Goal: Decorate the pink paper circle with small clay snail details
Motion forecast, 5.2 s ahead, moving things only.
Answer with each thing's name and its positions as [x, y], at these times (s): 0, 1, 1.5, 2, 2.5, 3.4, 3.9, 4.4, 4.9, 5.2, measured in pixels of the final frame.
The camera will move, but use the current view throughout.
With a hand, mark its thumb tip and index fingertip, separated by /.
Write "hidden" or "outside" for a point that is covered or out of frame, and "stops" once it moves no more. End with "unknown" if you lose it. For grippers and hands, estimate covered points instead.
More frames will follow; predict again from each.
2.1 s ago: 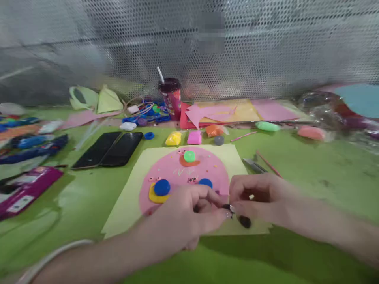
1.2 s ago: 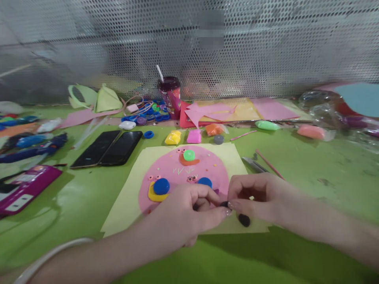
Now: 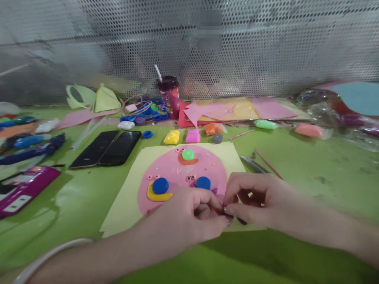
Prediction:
small piece of black clay: [226, 212] [225, 203] [226, 205] [224, 207] [226, 207] [227, 210] [226, 211] [227, 209] [227, 210] [223, 202]
left hand: [232, 219]/[221, 225] [227, 207]/[220, 209] [229, 212]/[223, 215] [227, 212]/[222, 214] [227, 212]/[221, 215] [227, 214]/[216, 217] [228, 217]/[219, 222] [226, 214]/[219, 218] [227, 214]/[220, 218] [223, 204]/[218, 207]
right hand: [224, 205]/[227, 211] [222, 197]/[228, 205] [222, 199]/[230, 209] [225, 205]/[233, 212] [227, 201]/[230, 208] [229, 202]/[232, 208] [230, 207]/[231, 215] [228, 204]/[233, 211] [232, 189]/[235, 195] [236, 190]/[237, 195]

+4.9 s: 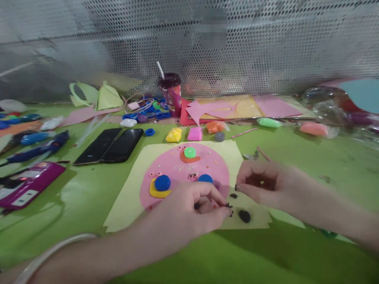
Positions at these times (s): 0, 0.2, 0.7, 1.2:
small piece of black clay: [229, 207] [226, 200] [223, 198] [218, 185]
left hand: [230, 212]/[223, 216] [225, 202]/[220, 204] [223, 196]/[215, 197] [216, 183]/[207, 185]
right hand: [235, 187]/[238, 193] [239, 188]/[239, 193] [250, 180]/[243, 183] [263, 154]/[261, 159]

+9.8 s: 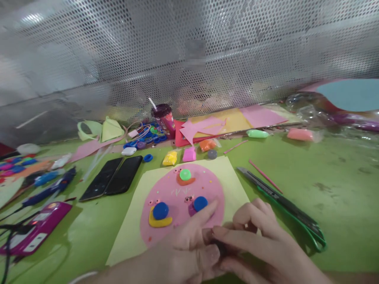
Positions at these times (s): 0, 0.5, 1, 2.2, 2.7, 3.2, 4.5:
small piece of black clay: [218, 248] hidden hidden [208, 236] hidden hidden hidden
green and black utility knife: [285, 207] [285, 207] [285, 207] [285, 207] [285, 207] [285, 207] [283, 186]
left hand: [227, 251]/[228, 200] outside/[244, 219] outside/[235, 262] [211, 231]/[225, 212] outside [134, 176]/[132, 176] [171, 148]/[168, 153]

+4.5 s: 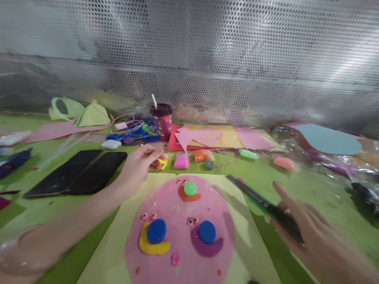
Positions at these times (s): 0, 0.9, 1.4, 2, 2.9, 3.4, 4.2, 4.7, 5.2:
green and black utility knife: [271, 210] [270, 195] stops
left hand: [165, 151]/[161, 156] [186, 181]/[190, 183] [189, 189]/[192, 186] [191, 191]/[191, 193] [184, 172]/[180, 173] [179, 172]/[174, 175] [180, 179]/[177, 183] stops
right hand: [277, 216]/[276, 181] [197, 191]/[188, 186] [198, 185]/[191, 189] [199, 188]/[191, 192] [200, 175]/[201, 177] [201, 175]/[205, 164] [195, 195]/[180, 181] [188, 203]/[173, 193] [186, 207]/[171, 197]

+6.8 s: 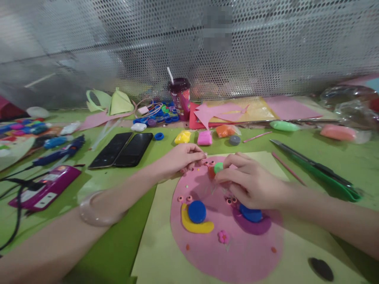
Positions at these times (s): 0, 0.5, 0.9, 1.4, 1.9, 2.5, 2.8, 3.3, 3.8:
left hand: [207, 154]/[204, 159] [218, 160]/[213, 165] [221, 166]/[218, 169] [220, 162]/[213, 167] [220, 164]/[216, 167] [221, 163]/[218, 166] [221, 162]/[217, 165] stops
right hand: [232, 177]/[218, 184] [222, 162]/[217, 160] [227, 163]/[219, 167] [227, 159]/[224, 160] [225, 163]/[219, 163] [227, 164]/[221, 163] [227, 161]/[216, 159] [226, 165]/[224, 167] [223, 164]/[222, 165]

